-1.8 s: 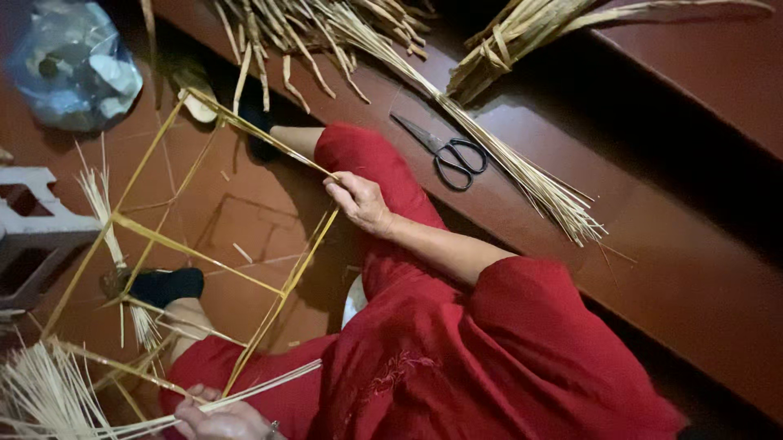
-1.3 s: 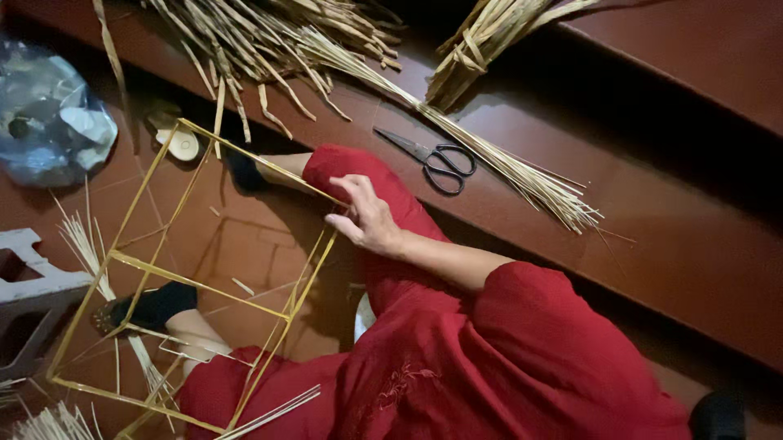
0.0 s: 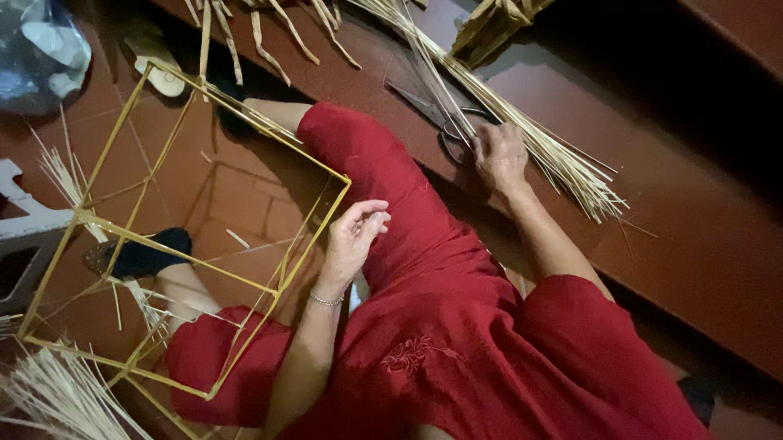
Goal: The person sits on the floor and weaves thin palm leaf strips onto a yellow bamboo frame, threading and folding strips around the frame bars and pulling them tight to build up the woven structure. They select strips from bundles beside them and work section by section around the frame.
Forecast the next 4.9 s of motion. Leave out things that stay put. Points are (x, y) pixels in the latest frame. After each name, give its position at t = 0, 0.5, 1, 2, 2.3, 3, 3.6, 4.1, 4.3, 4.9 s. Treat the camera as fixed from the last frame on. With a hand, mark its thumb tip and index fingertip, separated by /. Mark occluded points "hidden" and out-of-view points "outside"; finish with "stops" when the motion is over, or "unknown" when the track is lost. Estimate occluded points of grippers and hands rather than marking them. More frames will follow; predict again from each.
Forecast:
yellow box-shaped frame: (184, 238) (184, 238) (184, 238) (184, 238) (184, 238) (184, 238) (184, 238) (184, 238) (181, 227) (162, 207)
flat tan palm leaf strip: hidden hidden outside (322, 154) (319, 163) (189, 271) (339, 216) (330, 240) (326, 236) (291, 242)
narrow bent palm leaf offcut: hidden hidden hidden hidden hidden (477, 31) (447, 35) stops
left hand: (379, 218)/(384, 206) (372, 226)/(377, 216) (370, 222)/(375, 210) (340, 194)/(337, 193) (306, 191)/(302, 190) (188, 285)/(178, 278) (371, 251)/(365, 247) (243, 316)/(225, 320) (228, 305)/(232, 306) (203, 298)/(207, 283)

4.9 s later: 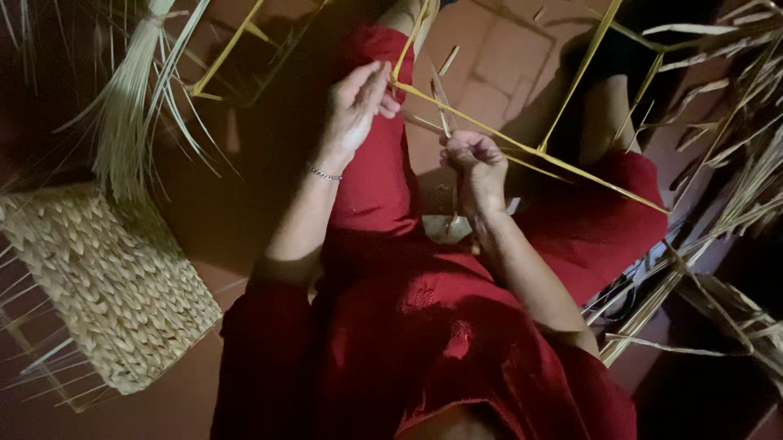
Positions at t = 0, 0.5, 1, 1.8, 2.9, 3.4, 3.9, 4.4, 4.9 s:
yellow box-shaped frame: (569, 79) (571, 70) (573, 66) (573, 59) (579, 71) (581, 68) (584, 65) (574, 82) (541, 124)
flat tan palm leaf strip: (453, 165) (438, 161) (434, 147) (459, 108) (424, 111) (395, 174) (580, 46) (436, 34) (377, 154)
left hand: (383, 74)/(391, 69) (391, 61)/(398, 60) (379, 77)/(384, 75) (395, 89)/(403, 71) (402, 92)/(410, 91) (397, 85)/(402, 67) (396, 93)/(413, 77) (404, 95)/(404, 93) (374, 104)/(379, 102)
right hand: (452, 143)/(452, 138) (428, 118)/(429, 111) (425, 129)/(424, 125) (463, 78)/(443, 83) (412, 144)/(420, 117) (380, 242)/(386, 232) (680, 10)/(616, 16) (467, 130)/(460, 129) (371, 176)/(377, 173)

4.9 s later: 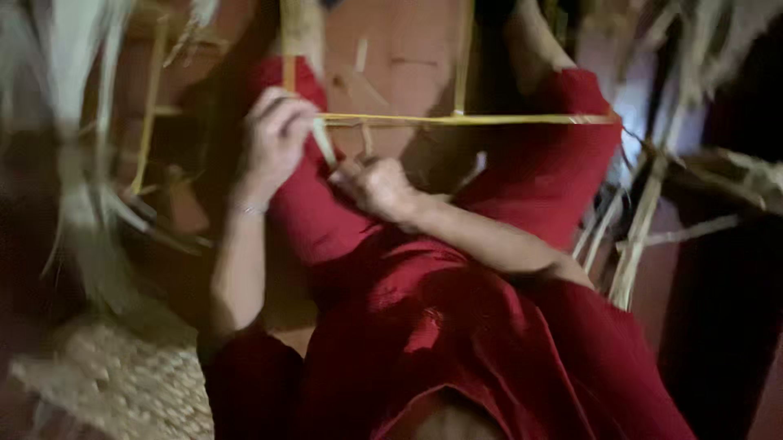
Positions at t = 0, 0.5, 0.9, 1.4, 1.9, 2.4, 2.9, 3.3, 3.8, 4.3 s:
yellow box-shaped frame: (459, 61) (388, 62) (384, 52) (382, 37) (449, 68) (467, 45) (467, 45) (466, 7) (471, 7) (476, 44)
flat tan palm leaf strip: (336, 159) (298, 200) (286, 199) (289, 198) (356, 198) (353, 184) (349, 160) (382, 112) (387, 34) hidden
thin pale stick: hidden hidden (571, 222) (617, 192) (530, 138) (221, 162) (287, 38) (319, 30) (317, 52) (334, 84)
left hand: (302, 115)/(307, 111) (242, 126)/(243, 131) (233, 122)/(235, 112) (235, 118)/(232, 102) (345, 148)/(349, 124) (215, 163)/(218, 138) (261, 17)/(274, 19) (325, 43)/(324, 51) (333, 73)/(315, 54) (334, 81)/(337, 75)
right hand: (337, 182)/(341, 177) (559, 198)/(552, 196) (563, 229)/(574, 230) (584, 217)/(586, 217) (503, 205)/(507, 198) (382, 181)/(384, 160) (357, 184)/(352, 175) (399, 127)/(396, 130) outside outside

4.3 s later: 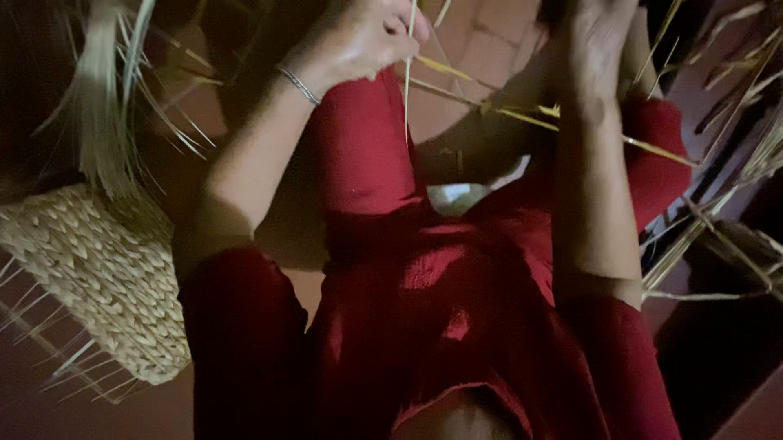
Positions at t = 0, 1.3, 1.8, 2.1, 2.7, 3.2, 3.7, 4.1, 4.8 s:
yellow box-shaped frame: (575, 61) (571, 54) (589, 25) (590, 18) (590, 15) (589, 10) (584, 23) (586, 21) (579, 26)
flat tan palm leaf strip: hidden (431, 45) (397, 72) (388, 73) (457, 72) (469, 17) (432, 82) (455, 70) (438, 85)
thin pale stick: (410, 49) (408, 31) outside outside outside (402, 28) (410, 30) (405, 9) (395, 28)
left hand: (412, 45)/(416, 39) (410, 51)/(403, 54) (408, 37)/(412, 33) (417, 34)/(414, 40) (406, 59)/(420, 31) (408, 50)/(415, 39) (405, 64)/(406, 65) (405, 56)/(418, 27) (408, 60)/(410, 63)
right hand: outside (412, 96)/(424, 84) (379, 95)/(385, 84) (367, 95)/(362, 99) (475, 84)/(473, 86) outside (421, 127)/(433, 89) (484, 81)/(469, 98) (460, 81)/(453, 77)

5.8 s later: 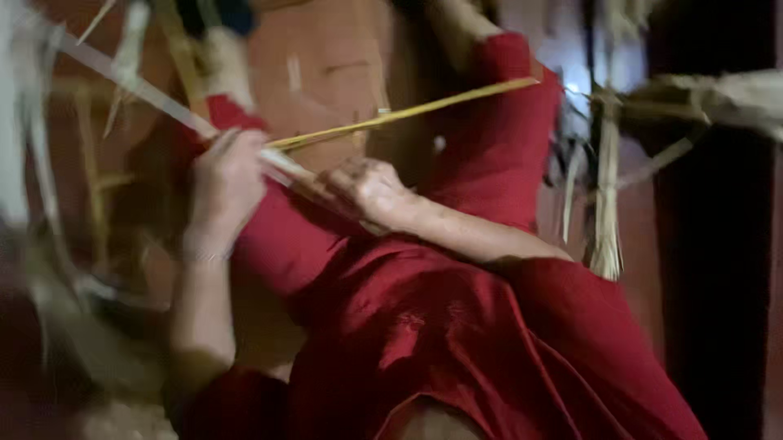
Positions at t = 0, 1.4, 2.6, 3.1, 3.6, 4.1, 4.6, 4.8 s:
yellow box-shaped frame: (367, 55) (338, 12) (375, 15) (375, 15) (375, 15) (375, 15) (386, 17) (387, 19)
flat tan palm leaf strip: (312, 183) (306, 135) (306, 135) (306, 135) (301, 124) (297, 120) (309, 107) (291, 99)
thin pale stick: (184, 116) (215, 153) (268, 143) (268, 143) (249, 119) (239, 121) (257, 123) (262, 129)
thin pale stick: hidden (609, 98) (241, 75) (209, 55) (237, 69) (229, 70) (246, 68) (245, 71)
left hand: (253, 148)/(263, 139) (248, 142)/(246, 121) (194, 75)/(179, 60) (164, 35)/(179, 41) (226, 54)/(223, 45) (194, 49)/(193, 37) (257, 79)/(253, 70) (259, 82)/(258, 86)
right hand: (333, 196)/(324, 178) (598, 122)/(592, 121) (648, 83)/(642, 84) (582, 82)/(578, 69) (322, 134)/(311, 101) (312, 127)/(315, 115) (347, 117)/(348, 121) (341, 93)/(342, 104)

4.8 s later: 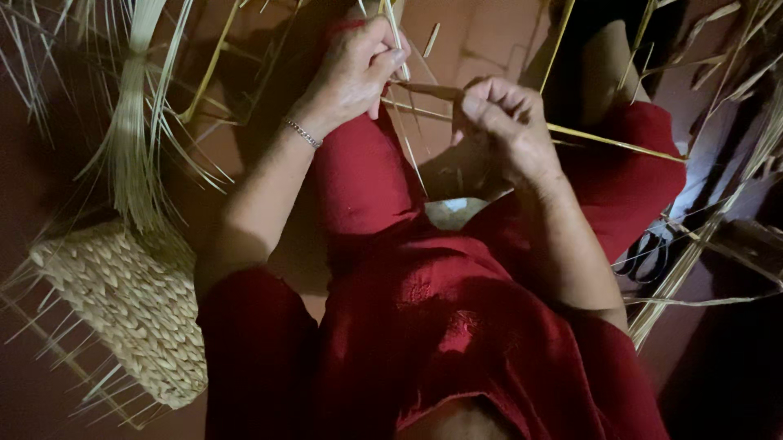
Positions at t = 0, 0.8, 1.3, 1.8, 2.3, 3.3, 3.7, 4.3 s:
yellow box-shaped frame: (548, 61) (542, 103) (543, 86) (544, 73) (543, 70) (548, 57) (554, 54) (547, 57)
flat tan palm leaf strip: (443, 93) (431, 105) (425, 111) (423, 120) (431, 125) (429, 109) (440, 73) (476, 88)
thin pale stick: (389, 98) (395, 123) (391, 114) (390, 108) (393, 117) (391, 111) (396, 109) (389, 115)
thin pale stick: (396, 37) (402, 86) (397, 65) (400, 62) (403, 63) (402, 54) (419, 38) (427, 45)
left hand: (402, 53)/(399, 56) (402, 84)/(404, 77) (404, 87)/(410, 76) (403, 87)/(409, 79) (404, 82)/(401, 86) (398, 99)/(421, 71) (405, 91)/(417, 66) (411, 95)/(410, 93)

